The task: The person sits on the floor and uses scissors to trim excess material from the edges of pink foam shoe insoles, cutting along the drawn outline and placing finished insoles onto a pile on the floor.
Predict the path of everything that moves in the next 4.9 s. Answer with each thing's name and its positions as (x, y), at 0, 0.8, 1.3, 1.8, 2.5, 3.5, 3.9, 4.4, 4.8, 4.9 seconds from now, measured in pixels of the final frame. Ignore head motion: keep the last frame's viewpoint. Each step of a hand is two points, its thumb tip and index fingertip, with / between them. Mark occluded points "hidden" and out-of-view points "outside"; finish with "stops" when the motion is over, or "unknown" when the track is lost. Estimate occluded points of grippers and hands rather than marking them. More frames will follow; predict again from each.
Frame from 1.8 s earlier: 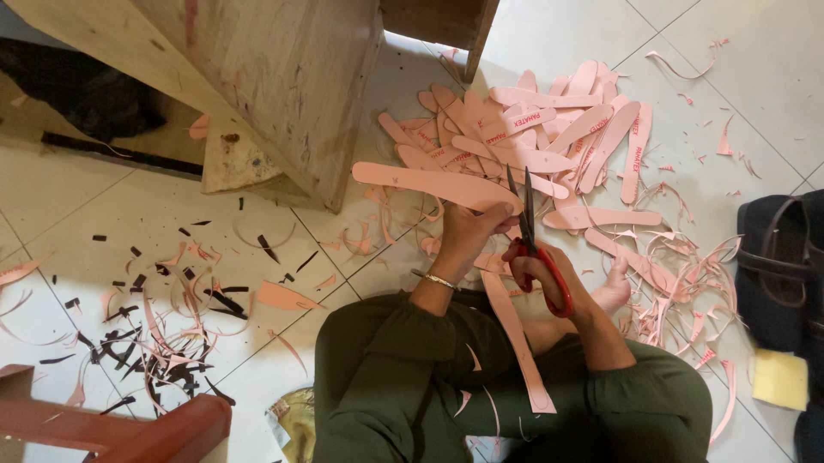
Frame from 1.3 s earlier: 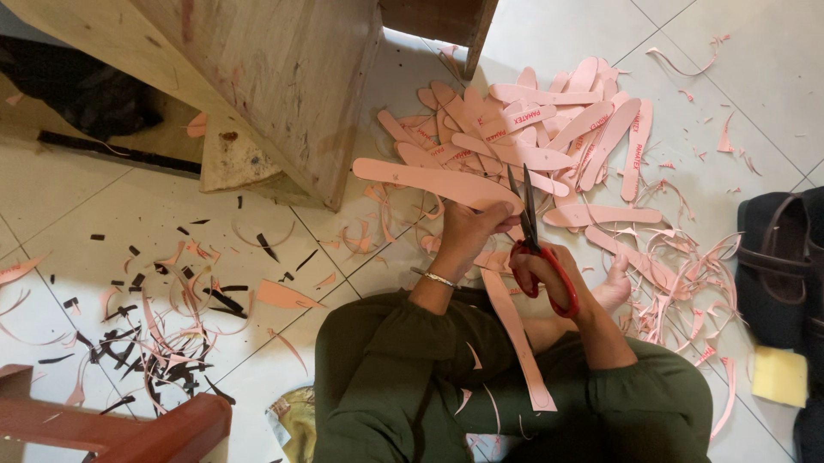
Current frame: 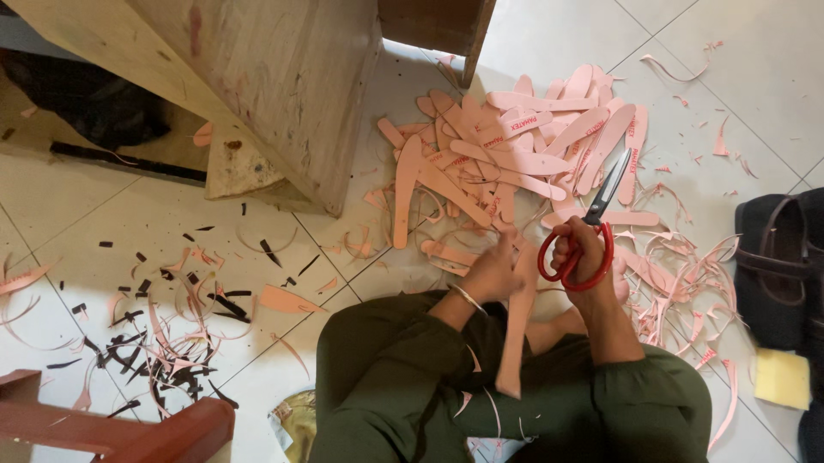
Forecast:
red-handled scissors: (591, 221) (524, 247) (527, 253) (529, 256) (538, 252) (543, 249) (544, 244) (549, 243) (557, 233) (552, 234)
pink foam insole with drawn outline: (519, 315) (504, 251) (507, 256) (512, 258) (523, 270) (527, 276) (518, 275) (510, 278) (510, 252) (513, 251)
left hand: (523, 283)/(513, 236) (493, 202)/(485, 198) (498, 206)/(488, 203) (500, 209)/(485, 201) (512, 222)/(501, 212) (520, 228)/(510, 220) (518, 224)/(508, 218) (518, 228)/(514, 224) (502, 215)/(497, 208) (500, 216)/(496, 203)
right hand: (578, 219)/(559, 233) (516, 266)/(513, 265) (518, 267)/(514, 269) (517, 258)/(520, 265) (522, 253)/(525, 258) (532, 246)/(534, 252) (531, 253)/(540, 276) (540, 261)/(541, 273) (548, 241)/(538, 258) (543, 244)/(533, 259)

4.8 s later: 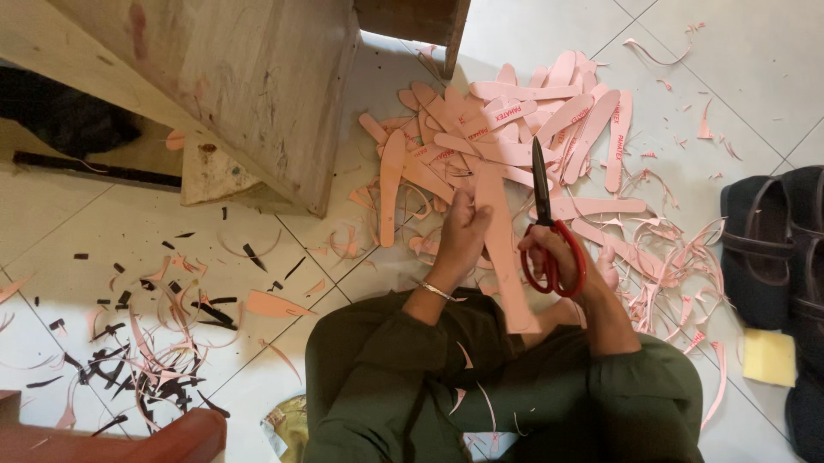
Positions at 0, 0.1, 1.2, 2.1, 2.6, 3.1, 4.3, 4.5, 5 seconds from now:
red-handled scissors: (546, 223) (541, 224) (583, 212) (522, 239) (523, 240) (523, 239) (522, 245) stops
pink foam insole with drawn outline: (500, 244) (503, 243) (483, 225) (429, 198) (430, 199) (427, 199) (427, 169) (426, 166) (447, 162)
left hand: (491, 207)/(486, 200) (488, 208)/(484, 195) (532, 235)/(530, 239) (490, 200)/(488, 186) (492, 201)/(492, 187) (492, 202)/(492, 188) (490, 197)/(489, 205) (488, 198)/(486, 201) (499, 210)/(491, 207)
right hand: (537, 231)/(528, 248) (533, 234)/(523, 250) (555, 218)/(550, 221) (511, 258)/(501, 252) (512, 254)/(504, 258) (513, 252)/(500, 254) (506, 254)/(509, 265) (507, 254)/(511, 269) (509, 262)/(508, 269)

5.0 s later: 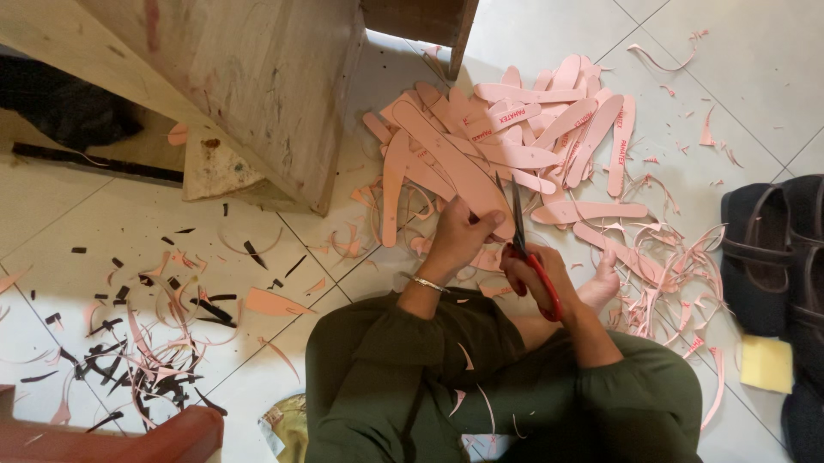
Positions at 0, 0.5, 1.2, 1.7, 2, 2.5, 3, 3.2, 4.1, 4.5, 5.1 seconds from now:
red-handled scissors: (521, 248) (549, 225) (549, 229) (535, 239) (536, 242) (525, 248) (526, 249) (524, 247) (530, 246) (533, 246) (556, 227)
pink foam insole with drawn outline: (449, 163) (489, 175) (499, 224) (517, 245) (518, 250) (515, 271) (519, 274) (515, 284) (505, 293) (502, 293) (489, 302)
left hand: (501, 212)/(492, 209) (505, 231)/(501, 224) (495, 211)/(495, 206) (513, 231)/(515, 223) (514, 232)/(516, 229) (506, 218)/(501, 233) (503, 213)/(501, 227) (505, 215)/(502, 230) (511, 223)/(508, 235) (512, 224)/(503, 239) (521, 238)/(513, 250)
right hand: (510, 264)/(509, 272) (537, 231)/(524, 246) (535, 249)/(522, 235) (519, 250)/(520, 249) (520, 249)/(523, 257) (510, 256)/(509, 263) (509, 258)/(512, 271) (506, 259)/(509, 260) (518, 258)/(517, 263) (524, 265)/(527, 276) (548, 234)/(536, 254)

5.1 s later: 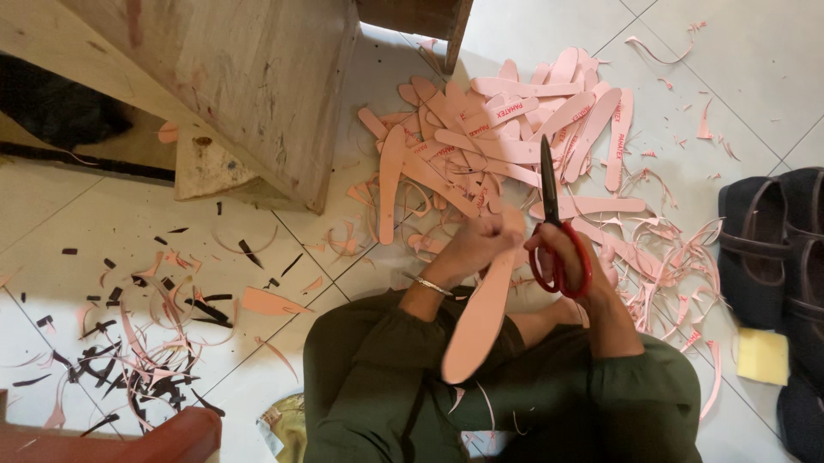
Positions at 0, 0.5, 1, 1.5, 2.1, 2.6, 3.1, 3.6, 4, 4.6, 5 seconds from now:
red-handled scissors: (554, 223) (578, 214) (517, 240) (511, 242) (507, 244) (508, 244) (511, 246) (513, 247) (517, 247) (518, 246) (522, 240)
pink foam insole with drawn outline: (487, 298) (471, 192) (428, 198) (422, 213) (419, 219) (420, 221) (420, 222) (420, 222) (422, 220) (418, 195) (412, 171)
left hand: (519, 234)/(510, 245) (533, 240)/(534, 207) (496, 204)/(493, 188) (496, 206)/(490, 193) (493, 206)/(486, 193) (489, 207)/(484, 196) (493, 209)/(486, 199) (497, 209)/(489, 201) (497, 208)/(491, 200) (491, 202)/(491, 201) (469, 192)/(449, 177)
right hand: (546, 230)/(534, 249) (549, 227)/(543, 228) (503, 262)/(491, 252) (503, 272)/(492, 262) (500, 273)/(493, 262) (500, 273)/(491, 261) (499, 273)/(493, 261) (503, 276)/(495, 264) (503, 258)/(502, 271) (504, 260)/(504, 271) (510, 247)/(500, 257)

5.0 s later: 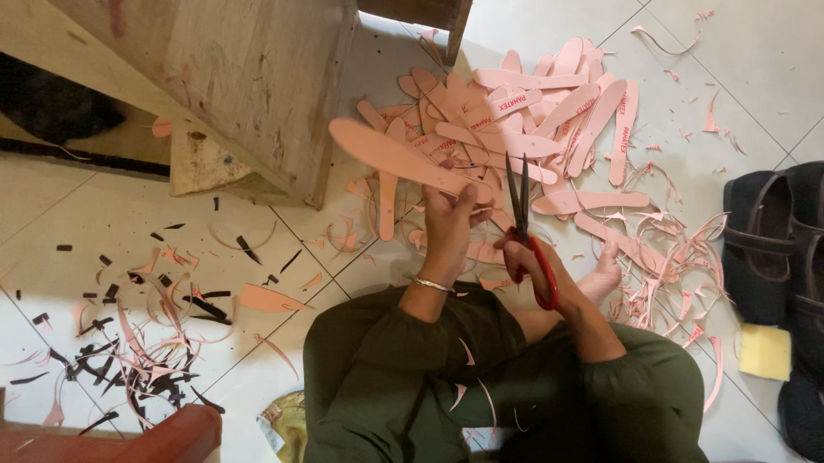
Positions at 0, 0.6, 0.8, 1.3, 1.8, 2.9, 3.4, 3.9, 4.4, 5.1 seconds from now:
red-handled scissors: (524, 235) (517, 241) (516, 240) (519, 241) (521, 244) (517, 242) (524, 247) (524, 254) (528, 257) (522, 246)
pink foam insole with drawn outline: (412, 165) (445, 137) (445, 136) (448, 136) (462, 124) (474, 143) (490, 154) (489, 173) (487, 176) (488, 192)
left hand: (470, 187)/(450, 171) (495, 194)/(478, 183) (494, 194)/(474, 181) (496, 197)/(475, 186) (492, 194)/(482, 171) (485, 191)/(479, 185) (496, 201)/(488, 201) (492, 196)/(483, 199) (497, 201)/(489, 204) (496, 201)/(493, 205)
right hand: (511, 242)/(501, 252) (507, 261)/(496, 254) (506, 261)/(495, 254) (507, 256)/(503, 265) (508, 257)/(512, 270) (503, 260)/(505, 270) (506, 255)/(509, 271) (501, 257)/(498, 265) (504, 259)/(507, 273) (501, 253)/(502, 266)

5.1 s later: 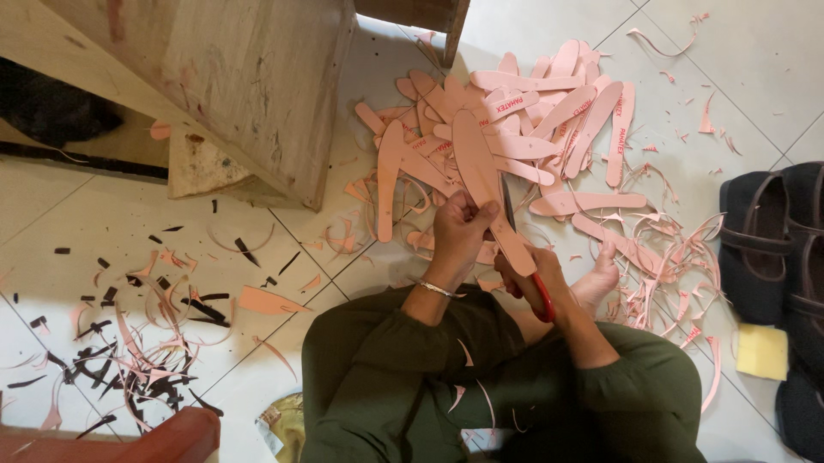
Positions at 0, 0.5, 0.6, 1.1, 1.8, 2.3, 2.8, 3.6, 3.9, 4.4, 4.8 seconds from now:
pink foam insole with drawn outline: (487, 193) (479, 199) (491, 210) (494, 214) (500, 230) (496, 229) (506, 242) (503, 257) (506, 258) (506, 274) (508, 269)
left hand: (494, 202)/(491, 206) (484, 195)/(482, 195) (492, 201)/(492, 200) (498, 206)/(495, 205) (504, 210)/(500, 210) (494, 200)/(493, 197) (507, 211)/(508, 210) (503, 209)/(502, 220) (502, 207)/(505, 202) (509, 212)/(510, 209) (508, 209)/(508, 203)
right hand: (500, 254)/(500, 267) (494, 265)/(499, 276) (502, 252)/(494, 258) (502, 256)/(503, 265) (505, 257)/(499, 260) (501, 264)/(500, 273) (511, 253)/(506, 261) (507, 259)/(501, 250) (509, 253)/(507, 255) (505, 259)/(498, 250) (508, 254)/(510, 260)

